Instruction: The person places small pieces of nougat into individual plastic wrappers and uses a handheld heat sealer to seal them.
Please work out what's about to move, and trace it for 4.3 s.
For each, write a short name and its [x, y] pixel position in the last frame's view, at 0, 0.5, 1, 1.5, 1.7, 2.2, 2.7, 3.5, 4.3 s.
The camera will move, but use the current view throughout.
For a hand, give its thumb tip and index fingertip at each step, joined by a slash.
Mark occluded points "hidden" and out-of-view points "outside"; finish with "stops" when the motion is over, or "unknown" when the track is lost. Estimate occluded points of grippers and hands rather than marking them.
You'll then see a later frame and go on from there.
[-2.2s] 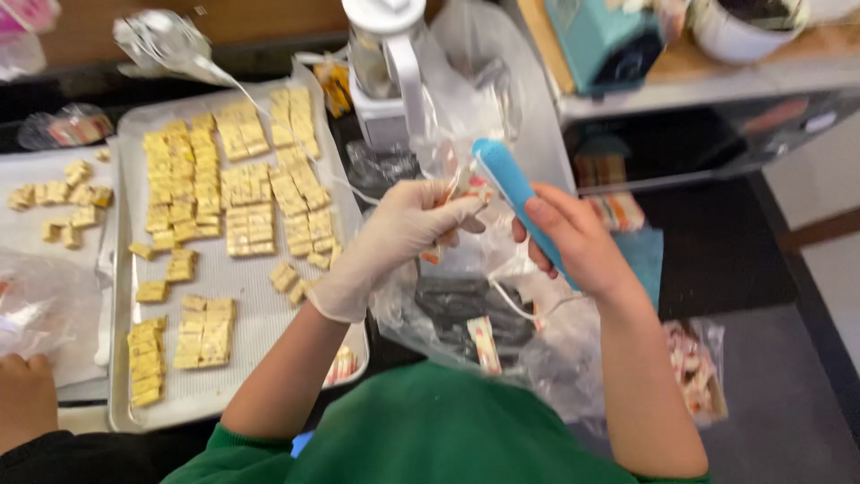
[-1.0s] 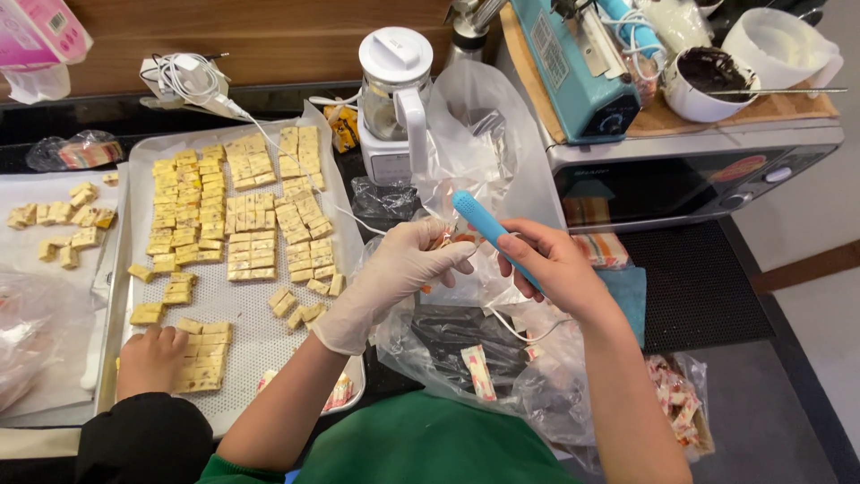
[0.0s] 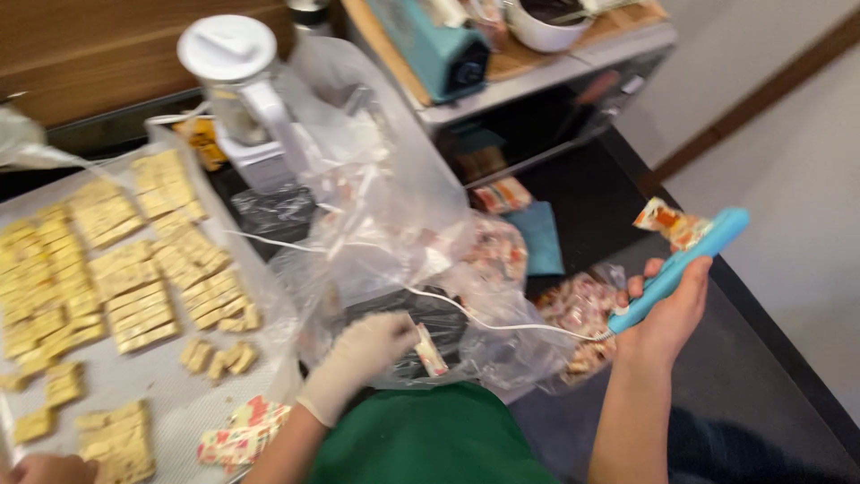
blue handheld heat sealer: [680, 269] [672, 312] [665, 273] [503, 267] [445, 295] [359, 342] [369, 351] [394, 332] [398, 302]
nougat in floral wrapper: [671, 223] [673, 288] hidden hidden hidden hidden hidden hidden hidden
nougat in floral wrapper: [429, 350] [423, 356] [407, 294] [370, 296] [370, 291] [244, 330] [263, 347] [287, 336] [349, 312]
left hand: [417, 337]/[410, 341] [414, 363]/[422, 349] [421, 299]/[408, 292] [361, 272]/[380, 283] [369, 283]/[369, 281] [272, 318]/[257, 311] [266, 327]/[262, 325] [299, 326]/[295, 309] [378, 310]/[370, 325]
right hand: [704, 262]/[675, 257] [700, 306]/[672, 303] [691, 270]/[644, 261] [466, 299]/[501, 269] [421, 330]/[441, 292] [356, 374]/[364, 342] [365, 372]/[371, 353] [386, 329]/[382, 329] [397, 299]/[380, 303]

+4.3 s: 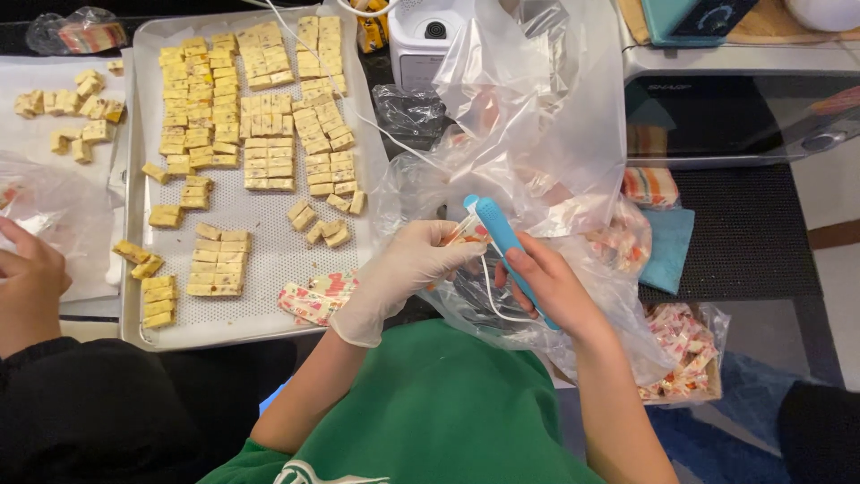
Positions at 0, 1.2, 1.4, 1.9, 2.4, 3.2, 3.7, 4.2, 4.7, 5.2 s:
blue handheld heat sealer: [507, 250] [522, 255] [523, 256] [520, 260] [534, 267] [536, 269] [543, 271] [562, 269] [571, 294] [622, 345]
nougat in floral wrapper: [464, 238] [484, 242] [485, 242] [486, 247] [498, 250] [500, 248] [503, 250] [489, 235] [508, 259] [601, 315]
left hand: [491, 248]/[474, 259] [502, 252]/[494, 259] [502, 257]/[493, 258] [501, 269]/[494, 266] [507, 266]/[504, 252] [507, 264]/[505, 250] [509, 263]/[507, 247] [505, 230]/[496, 214] [523, 251]/[517, 251] [613, 316]/[598, 314]
right hand: [508, 246]/[486, 243] [516, 248]/[504, 244] [516, 249]/[506, 245] [514, 253]/[504, 247] [530, 258]/[521, 251] [531, 259]/[521, 251] [540, 260]/[531, 256] [577, 255]/[539, 255] [587, 282]/[551, 273] [573, 332]/[614, 318]

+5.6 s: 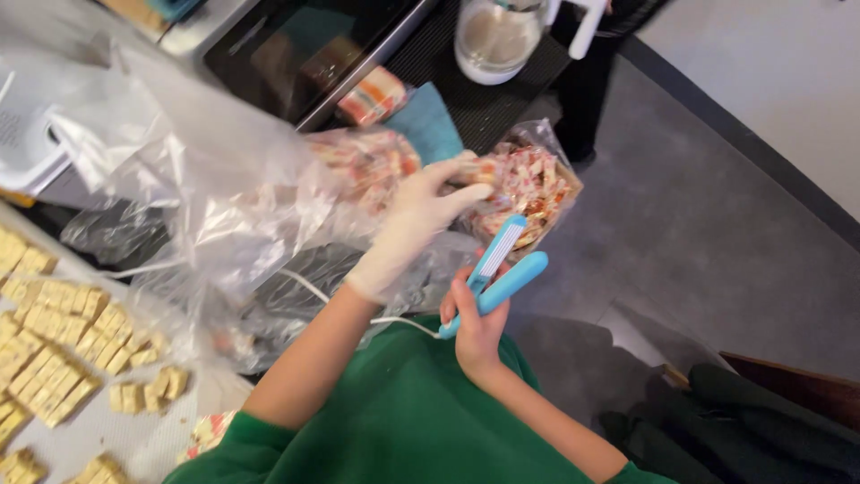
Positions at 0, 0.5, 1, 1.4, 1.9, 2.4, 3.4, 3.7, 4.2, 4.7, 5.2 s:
blue handheld heat sealer: [497, 276] [483, 226] [464, 142] [426, 178] [370, 172] [379, 111] [313, 142] [269, 149] [166, 130] [157, 167] [219, 265]
clear plastic bag of wrapped nougats: [322, 215] [322, 215] [322, 215] [343, 210] [293, 241] [272, 249] [263, 266] [252, 268] [247, 271] [206, 286] [239, 301]
left hand: [493, 194]/[480, 165] [323, 276]/[316, 277] [263, 252]/[246, 256] [291, 257]/[258, 262] [188, 267]/[192, 262] [145, 263]/[135, 240] [91, 223]/[75, 227] [148, 267]/[166, 252] [324, 344]/[320, 321] [272, 244]/[236, 230] [230, 276]/[221, 255]
right hand: [458, 279]/[477, 255] [445, 242]/[451, 235] [403, 168]/[439, 121] [382, 205]/[398, 183] [350, 199]/[370, 165] [351, 156]/[370, 119] [295, 153]/[303, 125] [263, 158]/[264, 130] [142, 150]/[154, 113] [168, 190]/[135, 137] [228, 301]/[202, 250]

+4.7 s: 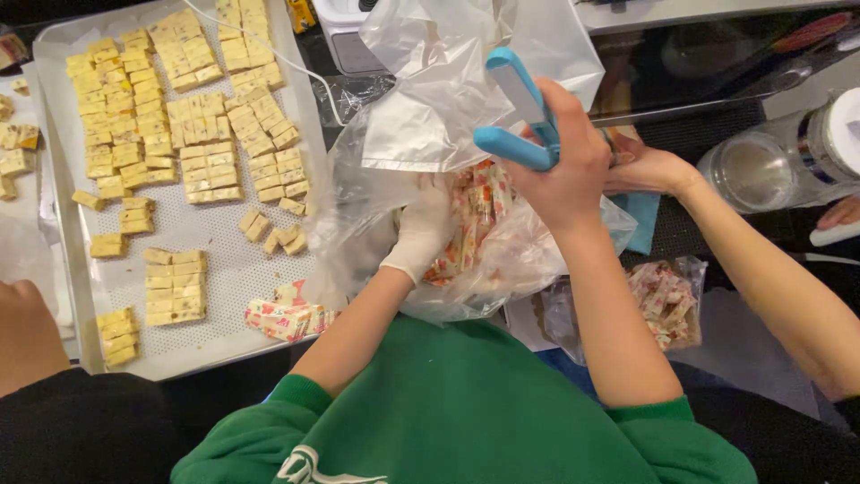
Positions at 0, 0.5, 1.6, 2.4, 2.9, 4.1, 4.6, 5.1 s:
blue handheld heat sealer: [520, 118] [470, 215] [507, 213] [534, 206] [512, 229] [496, 247] [498, 249] [505, 252]
nougat in floral wrapper: hidden [442, 231] [467, 239] [475, 237] [461, 247] [450, 229] [451, 234] [464, 243]
clear plastic bag of wrapped nougats: [470, 229] [465, 256] stops
left hand: [454, 209]/[437, 178] [443, 221]/[445, 198] [493, 268]/[471, 164] [480, 266]/[477, 245] [473, 258]/[470, 255] [450, 233]/[445, 231] [456, 243]/[448, 238] [476, 256]/[466, 255]
right hand: [500, 137]/[539, 90] [454, 247]/[467, 193] [482, 244]/[497, 192] [503, 233]/[530, 191] [485, 253]/[502, 206] [496, 235]/[479, 242] [497, 238]/[483, 242] [503, 237]/[489, 240]

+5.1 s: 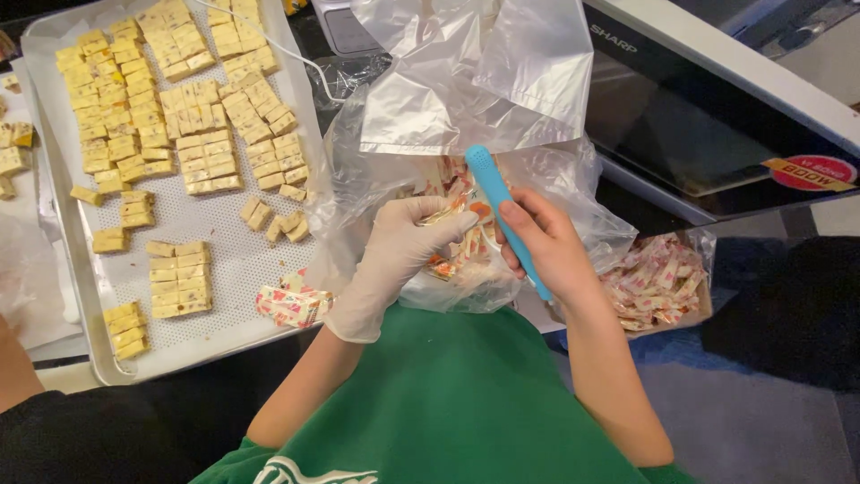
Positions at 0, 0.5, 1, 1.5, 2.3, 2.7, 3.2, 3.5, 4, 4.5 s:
blue handheld heat sealer: [507, 219] [522, 220] [548, 220] [503, 221] [540, 224] [555, 221] [524, 217] [567, 206] [577, 214] [541, 224]
nougat in floral wrapper: [465, 210] [479, 212] [483, 208] [609, 309] hidden hidden hidden hidden hidden hidden
nougat in floral wrapper: hidden hidden hidden hidden hidden hidden [463, 220] [496, 249] [466, 201] [470, 216]
left hand: [477, 222]/[467, 223] [484, 225]/[473, 201] [468, 229]/[466, 206] [595, 327]/[617, 289] [441, 253]/[439, 193] [420, 234]/[427, 212] [444, 201]/[419, 168] [506, 262]/[509, 214] [483, 230]/[479, 201] [484, 239]/[478, 208]
right hand: [504, 203]/[490, 208] [521, 202]/[507, 208] [572, 193]/[518, 226] [519, 231]/[497, 243] [553, 215]/[529, 227] [570, 209]/[540, 212] [476, 246]/[504, 207] [514, 232]/[538, 190] [541, 228]/[549, 195] [516, 244]/[519, 215]

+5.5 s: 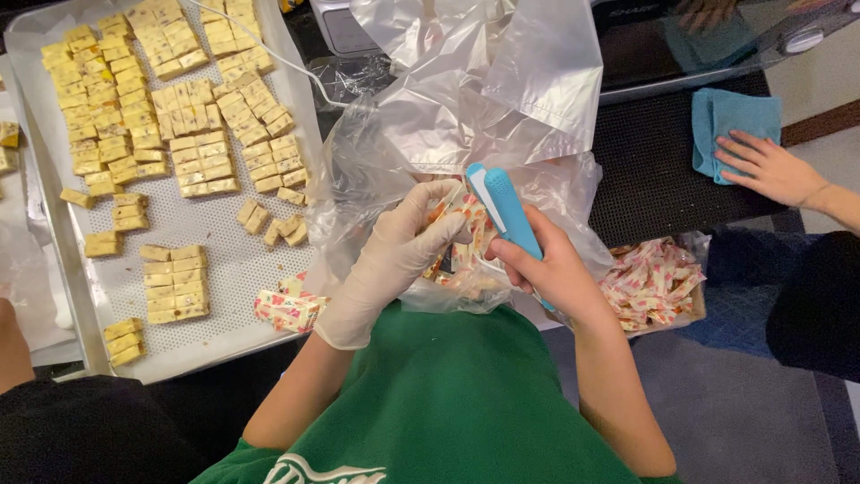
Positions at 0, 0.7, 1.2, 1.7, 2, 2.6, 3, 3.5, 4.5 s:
blue handheld heat sealer: [508, 229] [503, 240] [504, 239] [506, 235] [530, 227] [538, 231] [528, 239] [525, 243] [509, 250]
nougat in floral wrapper: [454, 211] [457, 225] [459, 224] [466, 226] [478, 216] [488, 218] [486, 225] [478, 229] hidden
left hand: [464, 222]/[462, 193] [473, 239]/[415, 162] [480, 240]/[423, 160] [491, 247]/[440, 160] [459, 226]/[449, 176] [464, 230]/[459, 188] [471, 225]/[470, 192] [484, 238]/[477, 235] [449, 190]/[453, 186]
right hand: [490, 241]/[488, 230] [499, 228]/[486, 230] [497, 227]/[485, 228] [502, 222]/[492, 223] [533, 211]/[519, 214] [543, 215]/[526, 221] [528, 222]/[513, 223] [537, 226]/[512, 229] [522, 232]/[504, 231]

